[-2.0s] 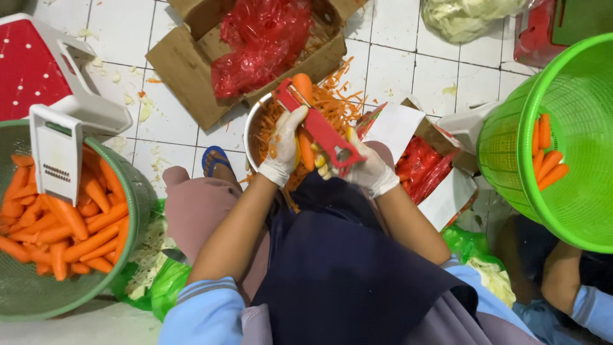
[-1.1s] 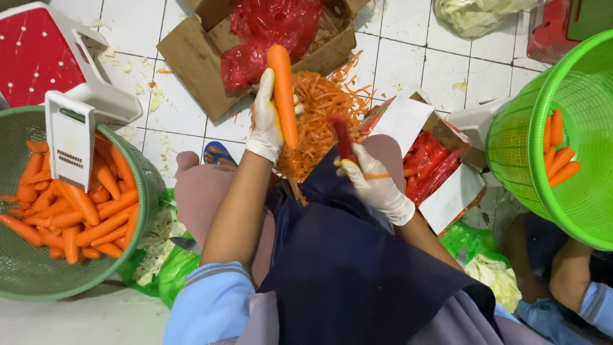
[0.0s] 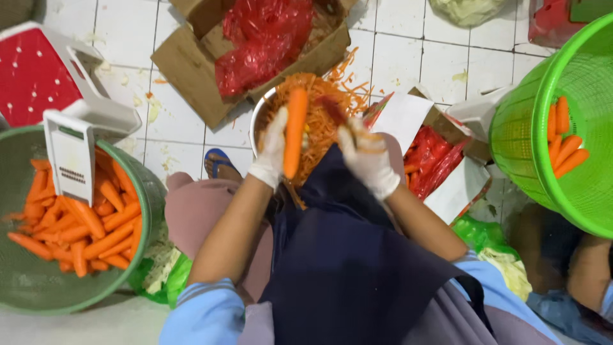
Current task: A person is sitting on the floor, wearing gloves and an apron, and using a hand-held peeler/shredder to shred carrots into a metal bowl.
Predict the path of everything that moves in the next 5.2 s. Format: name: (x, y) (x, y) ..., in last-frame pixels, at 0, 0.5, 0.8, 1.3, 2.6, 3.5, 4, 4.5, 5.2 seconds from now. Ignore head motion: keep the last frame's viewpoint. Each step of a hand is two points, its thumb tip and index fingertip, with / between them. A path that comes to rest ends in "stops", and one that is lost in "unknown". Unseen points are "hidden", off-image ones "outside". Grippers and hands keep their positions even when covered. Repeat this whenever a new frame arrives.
red hand-held peeler: (337, 115) (328, 91) (303, 156) (308, 141) (313, 135) (306, 149) (303, 148) (317, 138) (307, 152)
left hand: (287, 114)/(299, 113) (289, 119)/(307, 128) (271, 106)/(291, 120) (280, 112)/(292, 114) (282, 119)/(299, 124) (292, 109)/(309, 126) (288, 115)/(303, 120) (285, 109)/(298, 124) (295, 123)/(306, 121)
right hand: (341, 139)/(350, 126) (333, 116)/(340, 102) (315, 173)/(319, 164) (318, 162)/(326, 158) (330, 147)/(341, 143) (322, 166)/(330, 163) (320, 164)/(324, 155) (323, 155)/(330, 146) (323, 163)/(329, 154)

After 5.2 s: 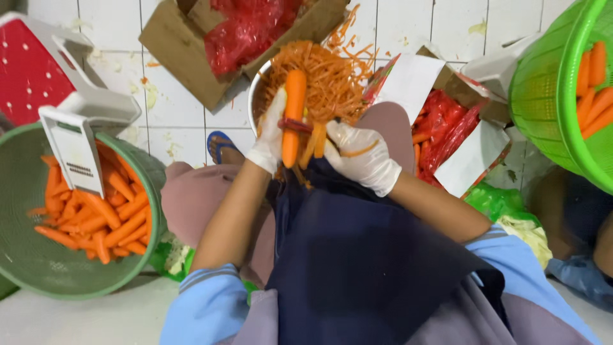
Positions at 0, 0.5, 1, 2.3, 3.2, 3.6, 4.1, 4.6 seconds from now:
red hand-held peeler: (301, 127) (299, 139) (327, 66) (304, 124) (301, 124) (346, 39) (308, 124) (349, 63)
long slender carrot: (293, 117) (289, 115) (299, 122) (290, 112) (293, 108) (303, 117) (297, 110) (303, 126)
left hand: (288, 95)/(301, 91) (284, 89)/(301, 98) (297, 99)/(307, 107) (278, 86)/(308, 87) (281, 82)/(308, 85) (293, 90)/(310, 100) (287, 91)/(308, 103) (310, 101)/(313, 97)
right hand: (318, 138)/(325, 128) (318, 149)/(321, 139) (335, 97)/(344, 92) (320, 143)/(329, 134) (321, 142)/(332, 139) (348, 68)/(361, 67) (324, 145)/(339, 139) (352, 86)/(364, 79)

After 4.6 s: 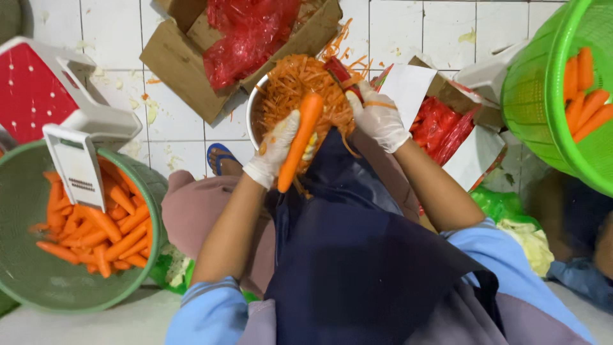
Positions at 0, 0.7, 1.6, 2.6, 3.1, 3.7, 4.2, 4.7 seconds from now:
red hand-held peeler: (343, 79) (319, 101) (309, 114) (322, 108) (318, 107) (316, 114) (325, 126) (329, 99)
long slender carrot: (301, 140) (284, 122) (273, 135) (275, 133) (287, 132) (289, 135) (295, 140) (300, 144)
left hand: (307, 116)/(309, 112) (297, 134)/(295, 124) (289, 144)/(285, 127) (283, 146)/(283, 126) (293, 143)/(287, 133) (293, 138)/(291, 127) (314, 148)/(309, 133) (323, 151)/(311, 145)
right hand: (347, 100)/(359, 92) (330, 131)/(339, 123) (321, 135)/(331, 120) (327, 135)/(338, 123) (319, 130)/(332, 116) (317, 134)/(329, 119) (313, 128)/(314, 125) (331, 128)/(337, 118)

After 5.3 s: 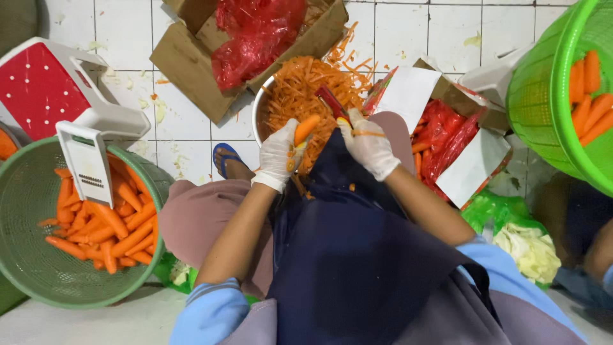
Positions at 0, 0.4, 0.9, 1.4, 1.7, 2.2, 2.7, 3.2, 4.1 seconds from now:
red hand-held peeler: (334, 105) (340, 98) (329, 109) (331, 95) (322, 102) (329, 103) (327, 139) outside hidden
long slender carrot: (295, 139) (284, 141) (285, 138) (305, 151) (296, 156) (297, 159) (324, 134) (612, 88) hidden
left hand: (310, 144)/(298, 141) (294, 134)/(290, 135) (296, 136)/(295, 124) (323, 150)/(320, 155) (303, 152)/(314, 149) (302, 143)/(317, 155) (313, 130)/(315, 126) (313, 124)/(320, 118) (286, 159)/(287, 154)
right hand: (338, 132)/(347, 122) (345, 127)/(351, 116) (340, 135)/(347, 122) (337, 123)/(344, 115) (326, 127)/(335, 120) (323, 131)/(334, 120) (318, 171)/(329, 144) (607, 94)/(600, 104) (399, 127)/(409, 132)

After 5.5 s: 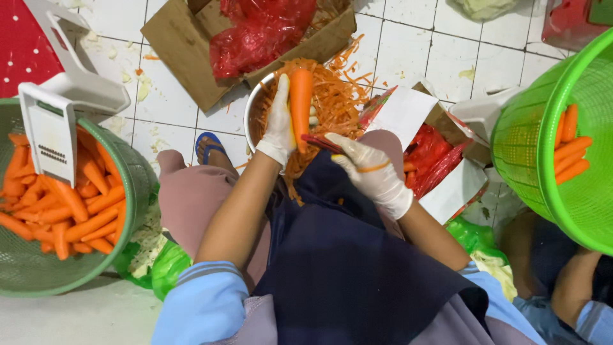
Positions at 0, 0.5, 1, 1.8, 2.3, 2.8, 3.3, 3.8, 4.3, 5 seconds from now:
red hand-held peeler: (322, 144) (313, 143) (337, 100) (308, 148) (316, 121) (330, 92) (339, 74) (330, 83) (325, 89) (339, 83)
short tapered carrot: (301, 107) (292, 105) (301, 123) (291, 114) (287, 112) (295, 125) (299, 128) (298, 129) stops
left hand: (289, 85)/(313, 101) (279, 87)/(299, 100) (290, 97)/(312, 111) (279, 89)/(291, 89) (279, 93)/(291, 100) (291, 95)/(308, 103) (292, 100)/(308, 97) (295, 102)/(313, 110) (298, 97)/(314, 111) (291, 97)/(306, 97)
right hand: (329, 162)/(326, 140) (321, 162)/(328, 150) (339, 119)/(349, 114) (316, 158)/(328, 156) (323, 142)/(331, 131) (340, 121)/(344, 115) (338, 103)/(348, 102) (334, 111)/(343, 110) (330, 115)/(339, 118) (343, 111)/(351, 106)

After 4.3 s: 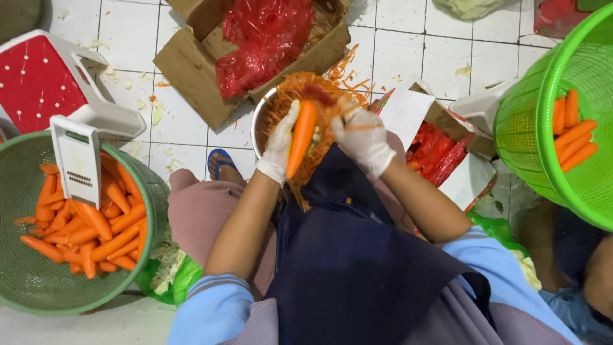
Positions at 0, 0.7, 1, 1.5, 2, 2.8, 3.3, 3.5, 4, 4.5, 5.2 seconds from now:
red hand-held peeler: (324, 98) (336, 91) (303, 146) (300, 160) (298, 163) (329, 99) (319, 123) (346, 94) (317, 147) (354, 112) (329, 134)
short tapered carrot: (302, 136) (298, 137) (295, 129) (294, 128) (292, 132) (305, 140) (301, 141) (300, 141) (306, 140) (311, 151) (306, 137)
left hand: (299, 107)/(316, 118) (293, 108)/(307, 107) (287, 108)/(304, 107) (287, 107)/(302, 106) (283, 107)/(302, 114) (301, 113)/(314, 115) (298, 115)/(308, 115) (297, 118)/(310, 122) (300, 117)/(318, 126) (329, 155)/(328, 127) (315, 145)/(312, 142)
right hand: (331, 121)/(340, 123) (342, 116)/(350, 110) (319, 159)/(323, 150) (312, 170)/(324, 164) (315, 173)/(323, 161) (340, 124)/(345, 115) (333, 144)/(338, 134) (350, 118)/(359, 113) (332, 165)/(336, 159) (354, 135)/(360, 122) (340, 152)/(346, 143)

